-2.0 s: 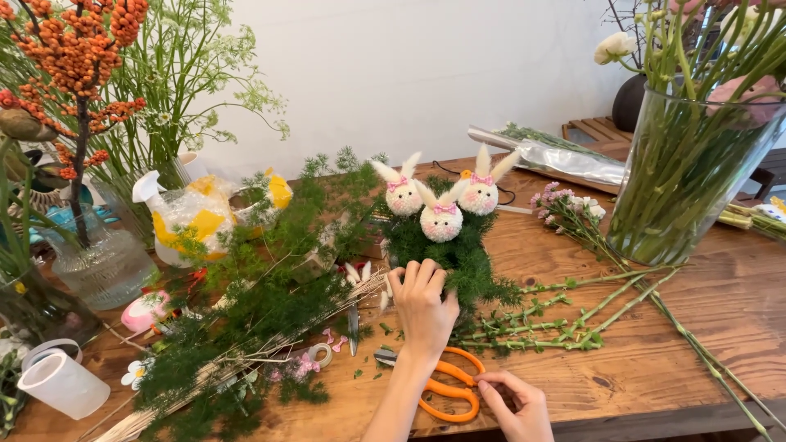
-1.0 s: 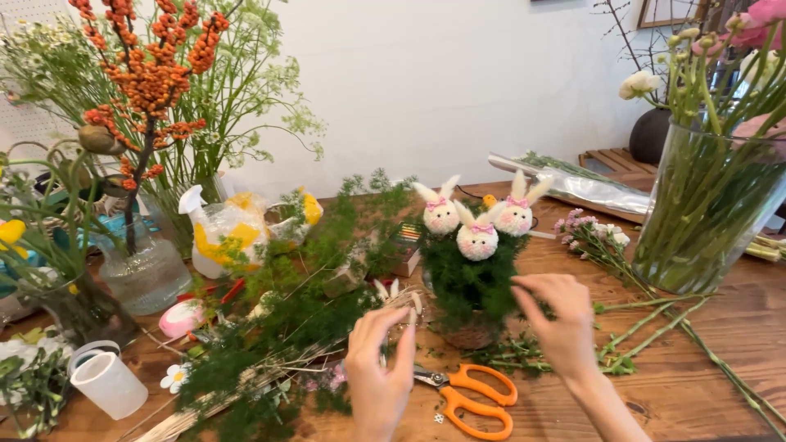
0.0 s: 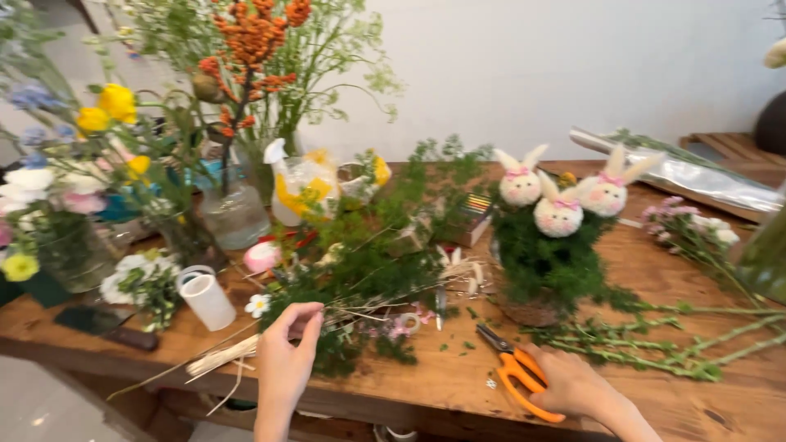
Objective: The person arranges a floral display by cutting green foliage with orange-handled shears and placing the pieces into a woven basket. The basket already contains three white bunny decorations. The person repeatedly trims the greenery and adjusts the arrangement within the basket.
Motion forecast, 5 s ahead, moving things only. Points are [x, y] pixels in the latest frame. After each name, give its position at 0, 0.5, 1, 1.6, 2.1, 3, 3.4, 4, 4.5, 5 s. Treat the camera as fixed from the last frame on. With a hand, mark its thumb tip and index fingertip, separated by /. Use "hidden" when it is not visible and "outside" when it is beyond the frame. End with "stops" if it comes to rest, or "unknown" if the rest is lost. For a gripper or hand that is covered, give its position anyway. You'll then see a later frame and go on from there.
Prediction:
orange-handled shears: [516, 372] [518, 361] [465, 349] [445, 336] [456, 333] [493, 357] [505, 363] [503, 369] [506, 359] [501, 359]
large feathery fern branch: [366, 252] [370, 255] [380, 241] [380, 250] [378, 251] [387, 262] stops
small green fern sprig: hidden hidden hidden hidden [430, 264] [442, 234] [472, 267] [486, 270] [489, 259] [490, 252]
left hand: [318, 316]/[326, 311] [344, 315]/[345, 306] [366, 292]/[371, 295] [377, 296]/[385, 287] [432, 277]/[416, 271] [465, 238]/[462, 238] [486, 262]/[487, 271] [505, 262]/[497, 260] [508, 258]/[505, 252] [502, 260]/[487, 272]
right hand: [533, 394]/[518, 346] [524, 383]/[528, 351] [450, 349]/[448, 355] [430, 333]/[430, 346] [439, 336]/[437, 343] [487, 357]/[487, 337] [490, 358]/[490, 347] [499, 362]/[507, 365] [488, 358]/[492, 347] [488, 360]/[495, 338]

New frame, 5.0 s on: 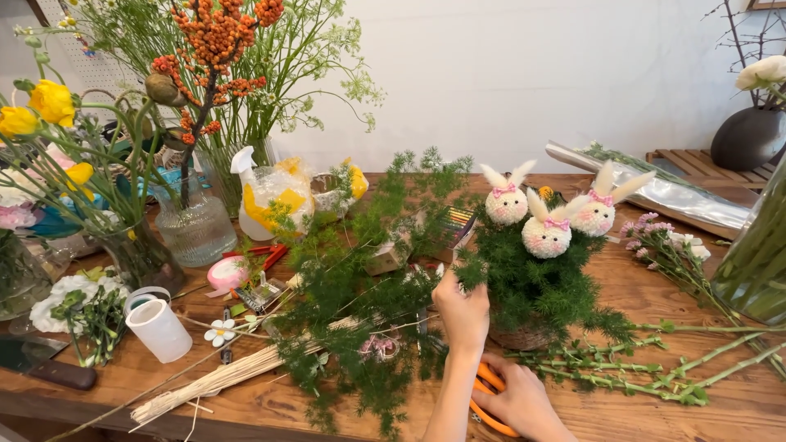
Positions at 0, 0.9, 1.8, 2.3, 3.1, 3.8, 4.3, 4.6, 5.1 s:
orange-handled shears: [483, 386] [486, 386] [477, 384] [474, 386] [503, 396] [423, 380] [414, 359] [416, 357] [399, 352]
large feathery fern branch: [365, 282] [365, 282] [365, 282] [365, 282] [365, 282] [359, 277] [360, 269] [359, 265] [369, 258]
bushy green fern sprig: hidden hidden hidden hidden [365, 404] [366, 379] [368, 364] [346, 368] [325, 349]
left hand: [484, 281]/[469, 295] [491, 287]/[488, 286] [492, 278]/[492, 279] [483, 281]/[494, 273] [271, 369]/[285, 351] [340, 345]/[337, 350] [350, 354]/[356, 333] [351, 352]/[353, 343] [341, 351]/[331, 327]
right hand: [470, 390]/[476, 363] [470, 388]/[473, 377] [473, 391]/[473, 362] [471, 390]/[473, 362] [498, 401]/[497, 369] [410, 390]/[404, 374] [398, 362]/[391, 364] [400, 360]/[392, 362] [389, 363]/[386, 367]

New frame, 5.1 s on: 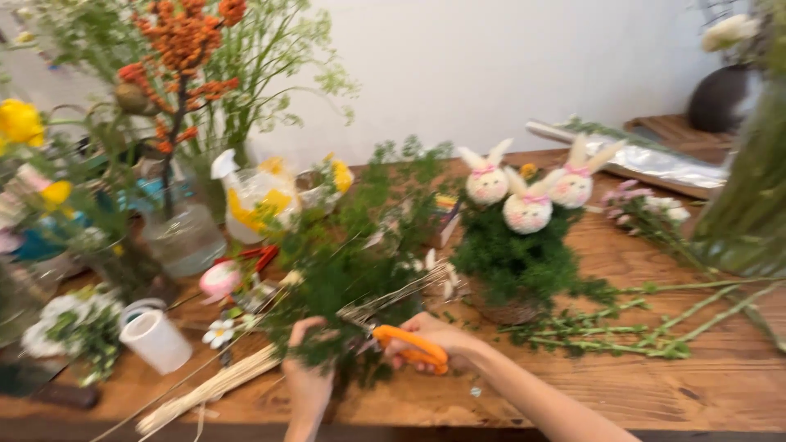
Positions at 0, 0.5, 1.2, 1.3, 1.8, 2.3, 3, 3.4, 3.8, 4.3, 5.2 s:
orange-handled shears: [395, 340] [480, 360] [489, 358] [490, 359] [491, 357] [493, 358] [480, 356] [501, 359] [532, 345] [523, 341] [529, 367]
woven basket with three bunnies and greenery: [517, 254] [517, 254] [517, 254] [517, 254] [517, 254] [517, 254] [549, 249] stops
bushy green fern sprig: [322, 345] [383, 278] [462, 261] [462, 261] [464, 258] [470, 258] hidden hidden hidden hidden hidden
left hand: [339, 345]/[326, 323] [418, 283]/[423, 273] [452, 268]/[430, 270] [452, 270]/[450, 272] [459, 268]/[450, 258] [471, 268]/[463, 260] [553, 294]/[510, 303] [506, 319]/[464, 293] [477, 293]/[437, 269] [466, 284]/[461, 275] [454, 323]/[437, 299]
right hand: [386, 352]/[384, 356] [482, 375]/[473, 342] [485, 371]/[483, 337] [485, 372]/[483, 338] [486, 371]/[484, 337] [482, 368]/[486, 341] [496, 372]/[514, 374] [487, 366]/[492, 346] [514, 338]/[509, 339] [502, 330]/[500, 332] [512, 371]/[523, 353]

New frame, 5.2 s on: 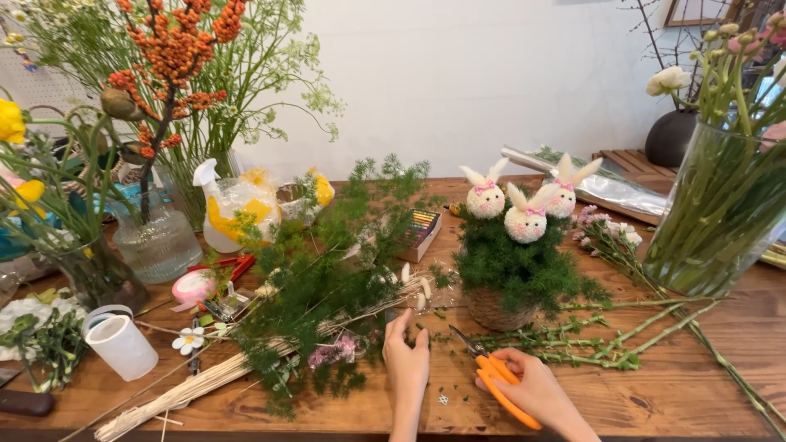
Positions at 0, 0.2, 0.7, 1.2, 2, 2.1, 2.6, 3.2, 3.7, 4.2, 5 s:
orange-handled shears: [493, 373] [490, 386] [485, 398] [509, 380] [584, 351] [602, 366] [628, 378] [623, 373] [583, 358] [495, 393] [463, 395]
left hand: [424, 331]/[409, 308] [426, 349]/[430, 333] [430, 378]/[435, 368] [269, 378]/[274, 360] [280, 388]/[287, 375] [282, 387]/[288, 376] [321, 385]/[327, 373] [307, 385]/[314, 374] [346, 371]/[354, 357] [224, 301]/[235, 292] [368, 363]/[389, 335]
right hand: [476, 377]/[488, 361] [484, 391]/[491, 371] [491, 413]/[488, 378] [502, 393]/[502, 361] [576, 334]/[574, 355] [607, 350]/[589, 347] [631, 364]/[591, 379] [630, 376]/[599, 395] [567, 360]/[575, 375] [479, 407]/[479, 403] [439, 415]/[456, 401]

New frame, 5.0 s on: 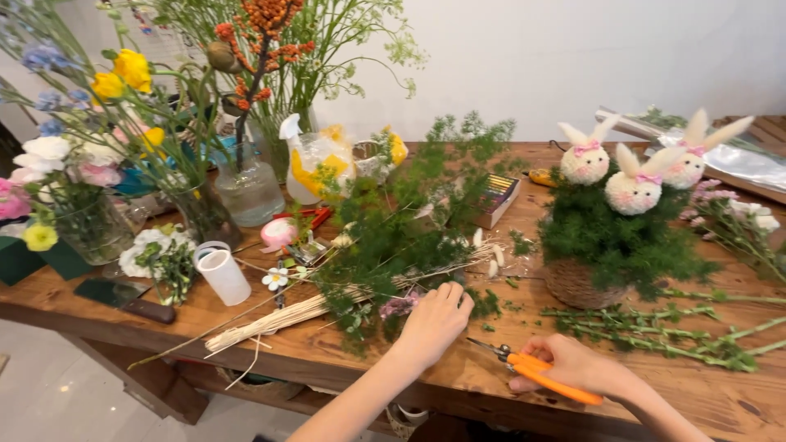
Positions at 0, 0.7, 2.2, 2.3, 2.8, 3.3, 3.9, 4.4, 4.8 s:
orange-handled shears: [532, 368] [456, 318] [565, 378] [571, 380] [582, 374] [589, 372] stops
thin green fern sprig: [481, 302] [461, 245] [515, 305] [519, 310] [528, 322] [598, 332] [687, 320] [718, 224] [710, 232]
left hand: [438, 322]/[461, 298] [451, 249]/[449, 240] [505, 314]/[493, 332] [509, 324]/[486, 338] [521, 340]/[493, 346] [607, 347]/[600, 344] [628, 344]/[630, 315] [505, 330]/[508, 326] [509, 332]/[512, 329]
right hand: [509, 383]/[528, 372] [439, 316]/[447, 307] [564, 384]/[542, 370] [556, 381]/[546, 379] [589, 384]/[593, 349] [587, 365]/[576, 368] [666, 355]/[668, 372] [689, 230]/[687, 226] [684, 238]/[681, 234]

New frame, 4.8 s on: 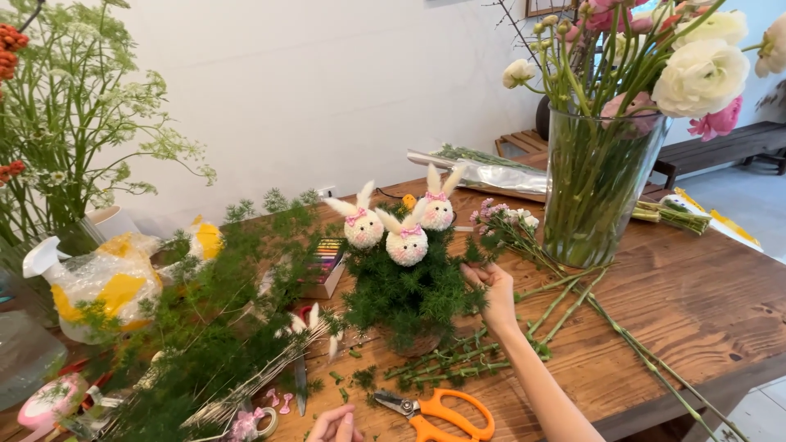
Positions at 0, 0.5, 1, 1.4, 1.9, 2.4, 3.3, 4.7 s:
orange-handled shears: [437, 416] [437, 416] [437, 416] [436, 422] [426, 417] [371, 430] [315, 396] [259, 405]
left hand: [353, 417]/[358, 409] [354, 417]/[360, 411] [347, 421]/[356, 414] outside/[181, 436] outside/[51, 441] [189, 383]/[199, 378] [181, 337]/[177, 334] [211, 358]/[204, 322]
right hand: [462, 267]/[461, 264] [457, 279]/[451, 285] [481, 297]/[473, 275] outside/[431, 403] [425, 438]/[421, 403] outside/[357, 417] [290, 417]/[286, 401] [222, 431]/[234, 414]

